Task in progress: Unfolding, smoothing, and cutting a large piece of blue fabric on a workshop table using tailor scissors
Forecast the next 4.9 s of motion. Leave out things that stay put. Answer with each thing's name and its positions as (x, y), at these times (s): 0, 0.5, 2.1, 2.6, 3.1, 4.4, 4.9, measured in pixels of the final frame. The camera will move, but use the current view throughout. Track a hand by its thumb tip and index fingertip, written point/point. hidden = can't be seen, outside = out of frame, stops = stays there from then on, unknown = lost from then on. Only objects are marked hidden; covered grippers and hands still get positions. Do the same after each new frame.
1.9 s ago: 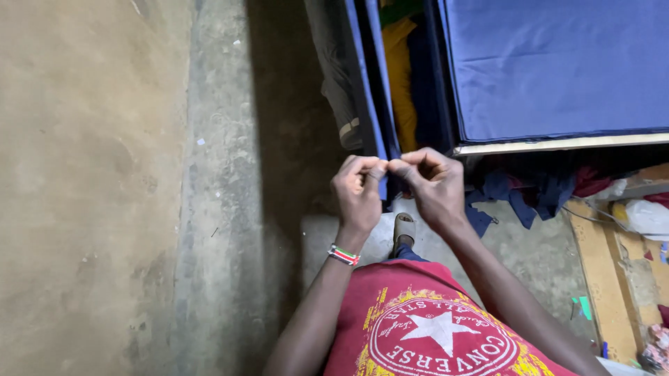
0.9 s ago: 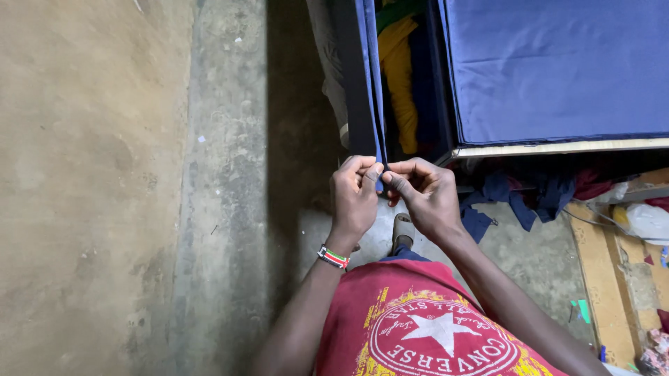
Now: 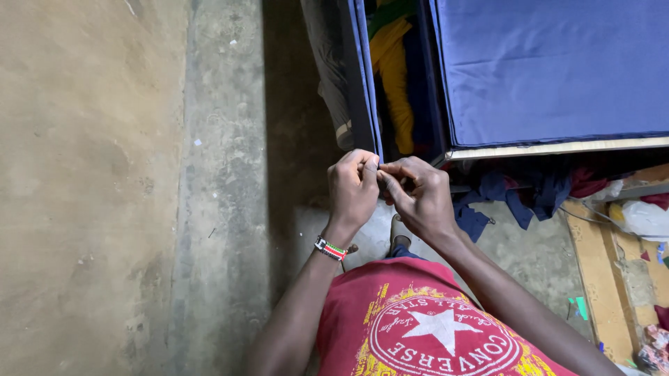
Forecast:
large blue fabric sheet: (361, 81) (365, 73) outside outside (604, 7) (608, 11) (616, 24)
left hand: (372, 154)/(378, 169) (389, 158)/(391, 170) unknown
right hand: (383, 172)/(381, 166) (391, 180)/(388, 174) (420, 39)/(385, 63) (491, 46)/(482, 56) outside outside outside

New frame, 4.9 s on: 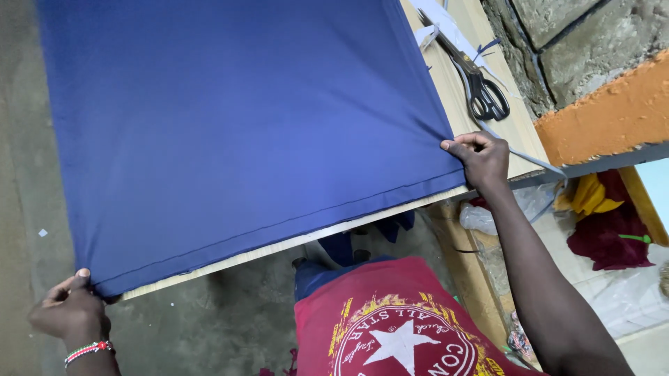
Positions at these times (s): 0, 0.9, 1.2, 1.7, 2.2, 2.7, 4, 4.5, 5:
large blue fabric sheet: (246, 120) (259, 135) (262, 142) (266, 147) (265, 144) (263, 146) (264, 147) (263, 144) (262, 140)
left hand: (87, 273)/(86, 275) (95, 280)/(89, 289) (94, 284)/(94, 292) (96, 288)/(93, 298) (94, 287)/(96, 295) (93, 288)/(95, 296) (94, 290)/(95, 294) (97, 297)/(100, 295) (93, 296)/(98, 297)
right hand: (443, 143)/(452, 145) (451, 154)/(459, 155) (453, 155)/(462, 154) (456, 154)/(464, 153) (454, 157)/(463, 158) (455, 159)/(464, 161) (456, 164)/(464, 165) stops

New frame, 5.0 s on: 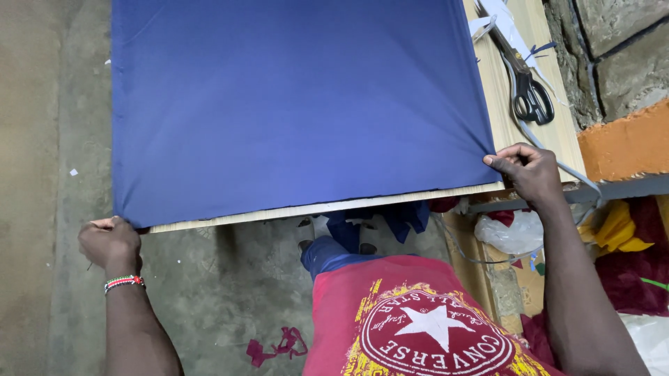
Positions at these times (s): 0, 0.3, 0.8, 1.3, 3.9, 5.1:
large blue fabric sheet: (297, 104) (298, 104) (297, 102) (296, 106) (288, 88) (300, 77)
left hand: (114, 225)/(119, 226) (115, 224)/(115, 224) (144, 212)/(148, 175) (176, 171)/(153, 156) (252, 119)/(196, 119) (254, 122)/(198, 121)
right hand: (486, 159)/(495, 163) (486, 160)/(495, 162) (485, 161)/(495, 161) (485, 164)/(494, 165) outside (491, 178)/(500, 178)

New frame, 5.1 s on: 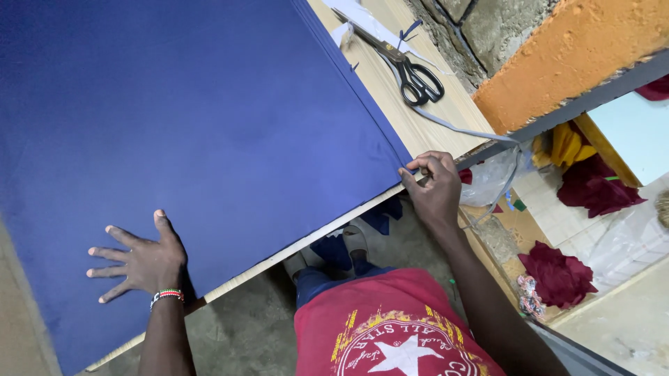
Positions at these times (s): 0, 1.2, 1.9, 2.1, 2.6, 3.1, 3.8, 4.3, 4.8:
large blue fabric sheet: (188, 146) (185, 143) (185, 145) (184, 145) (185, 146) (185, 145) (213, 160) stops
left hand: (157, 210)/(104, 230) (156, 211)/(104, 230) (155, 211)/(104, 229) (156, 210)/(104, 229) (156, 210)/(104, 229) (156, 210)/(105, 228) (158, 218)/(109, 232) (117, 298)/(87, 302) (66, 348)/(58, 342)
right hand: (402, 170)/(409, 167) (399, 172)/(408, 169) (411, 173)/(414, 158) (401, 171)/(415, 155) (409, 174)/(414, 162) (419, 160)/(409, 170) (325, 165)/(335, 128) (343, 163)/(363, 124) unknown

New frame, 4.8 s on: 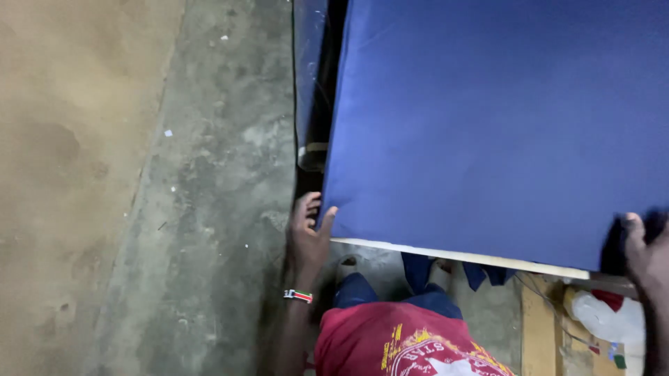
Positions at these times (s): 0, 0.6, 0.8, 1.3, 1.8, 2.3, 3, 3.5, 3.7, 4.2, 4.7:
large blue fabric sheet: hidden hidden hidden (115, 11) (158, 103) (231, 100) (195, 111) (173, 108) (164, 107) (184, 136) (215, 148)
left hand: (332, 209)/(322, 198) (314, 224)/(318, 218) (294, 233)/(298, 230) (92, 142)/(102, 141) (148, 89)/(118, 40) (222, 194)/(223, 151) (180, 146)/(190, 141) (207, 198)/(208, 199) (200, 201)/(202, 206) (215, 211)/(220, 209) (161, 211)/(171, 197)

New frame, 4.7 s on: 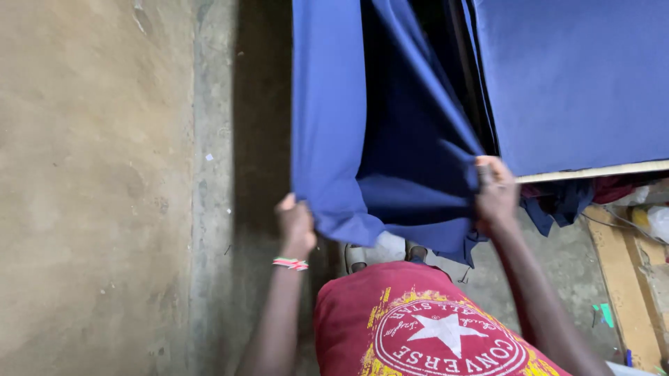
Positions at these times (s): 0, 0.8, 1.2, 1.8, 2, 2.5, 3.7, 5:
large blue fabric sheet: (371, 125) (377, 104) (358, 106) (385, 115) (387, 115) (379, 104) (365, 96) (373, 81)
left hand: (310, 206)/(312, 192) (401, 146)/(406, 168) (375, 150)/(369, 167) (398, 172)/(392, 197) (392, 176)/(389, 195) (389, 176)/(387, 182) (384, 175)/(388, 189) (394, 165)/(389, 177)
right hand: (480, 159)/(472, 164) (387, 174)/(386, 167) (404, 210)/(405, 209) (409, 177)/(409, 184) (407, 179)/(402, 180) (399, 185)/(400, 176) (388, 191)/(394, 185) (399, 158)/(393, 162)

